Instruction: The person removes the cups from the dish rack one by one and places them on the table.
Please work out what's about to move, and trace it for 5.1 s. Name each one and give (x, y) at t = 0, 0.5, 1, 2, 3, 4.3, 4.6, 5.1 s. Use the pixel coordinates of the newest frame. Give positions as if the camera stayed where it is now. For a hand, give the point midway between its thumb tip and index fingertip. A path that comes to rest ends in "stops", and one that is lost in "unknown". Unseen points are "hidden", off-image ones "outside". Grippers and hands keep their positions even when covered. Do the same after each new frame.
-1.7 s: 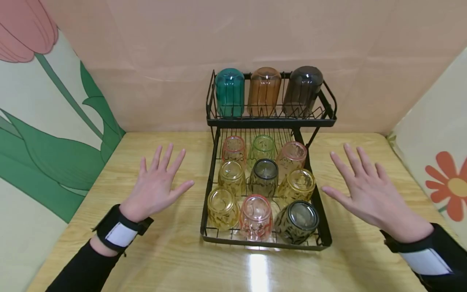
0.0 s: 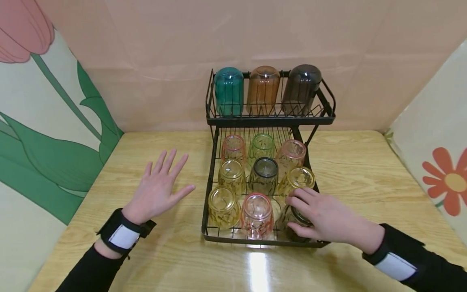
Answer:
smoky gray glass cup: (296, 221) (302, 209) (266, 180) (225, 172) (174, 155) (127, 155) stops
right hand: (297, 214) (302, 198) (275, 167) (238, 157) (265, 171) (296, 194) (296, 195) (297, 198)

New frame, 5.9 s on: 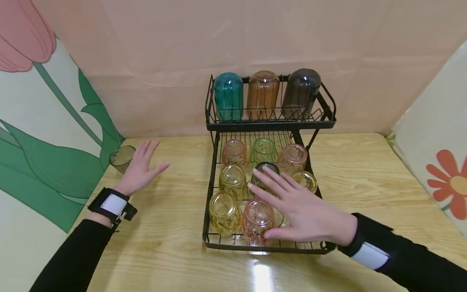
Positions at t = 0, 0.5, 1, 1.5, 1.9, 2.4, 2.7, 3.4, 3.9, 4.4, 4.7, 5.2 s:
pink glass cup: (258, 221) (258, 221) (258, 221) (255, 222) (255, 223) (260, 215) (262, 210) (222, 171) (209, 177) (204, 180) (185, 178) (156, 167)
left hand: (175, 151) (184, 171) (190, 175) (190, 176) (190, 175) (188, 171) (193, 168) (195, 152) (210, 157) (211, 161) (190, 160) (160, 151)
right hand: (269, 210) (251, 219) (251, 212) (254, 217) (256, 219) (261, 207) (261, 197) (227, 168) (210, 173) (201, 167) (220, 159) (255, 195)

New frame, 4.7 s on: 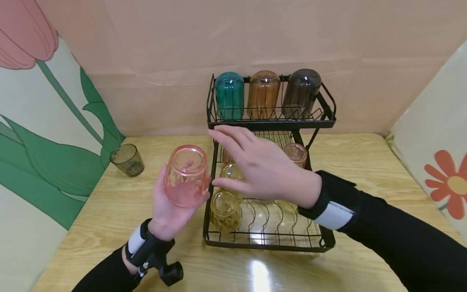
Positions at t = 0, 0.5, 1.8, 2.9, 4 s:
pink glass cup: (187, 175) (158, 165) (160, 157) (158, 159) (155, 157)
left hand: (192, 158) (161, 149) (180, 148) (181, 149) (187, 176)
right hand: (222, 157) (255, 193) (266, 208) (265, 210) (213, 213)

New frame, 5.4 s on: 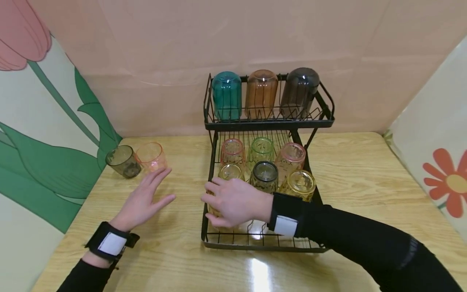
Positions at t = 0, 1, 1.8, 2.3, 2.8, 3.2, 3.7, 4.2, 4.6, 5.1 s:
yellow glass cup: (221, 212) (218, 201) (202, 208) (199, 210) (178, 182) (171, 161) (179, 150) (180, 149) (179, 154) (179, 156)
left hand: (185, 182) (190, 165) (214, 180) (210, 189) (186, 164) (173, 145) (189, 132) (203, 140) (206, 147) (205, 151)
right hand: (220, 209) (213, 195) (203, 201) (197, 205) (223, 180) (256, 188) (271, 206) (270, 208) stops

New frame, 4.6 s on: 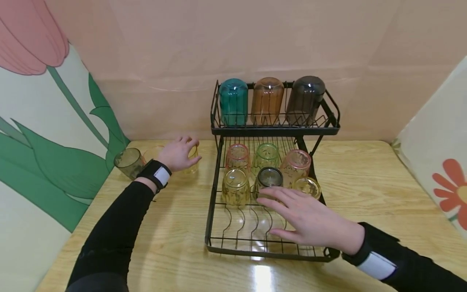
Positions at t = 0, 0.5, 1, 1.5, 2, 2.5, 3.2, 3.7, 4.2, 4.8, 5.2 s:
yellow glass cup: (305, 190) (305, 190) (305, 190) (305, 190) (305, 190) (305, 190) (305, 190) (298, 194) (300, 192) (296, 194) (279, 198)
left hand: (212, 151) (211, 155) (209, 154) (210, 154) (199, 176) (198, 184) (198, 185) (198, 184) (196, 184) (191, 175) (184, 169)
right hand: (274, 215) (276, 216) (277, 218) (290, 195) (300, 187) (297, 193) (301, 196) (301, 194) (305, 182) (303, 180) (284, 185)

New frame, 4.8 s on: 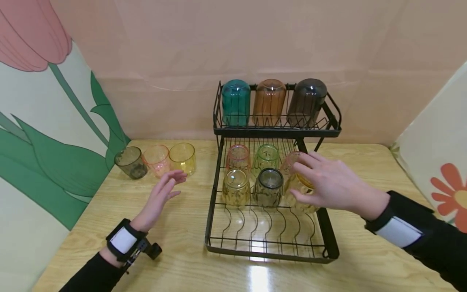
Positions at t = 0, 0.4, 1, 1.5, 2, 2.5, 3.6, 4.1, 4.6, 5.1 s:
yellow glass cup: (302, 193) (287, 196) (256, 191) (241, 195) (238, 200) (203, 184) (203, 152) (204, 152) (206, 158) (207, 158)
left hand: (192, 175) (185, 168) (228, 173) (254, 172) (246, 183) (210, 166) (225, 141) (227, 142) (229, 150) (230, 153)
right hand: (304, 181) (285, 186) (256, 186) (241, 195) (230, 195) (265, 177) (305, 199) (311, 201) stops

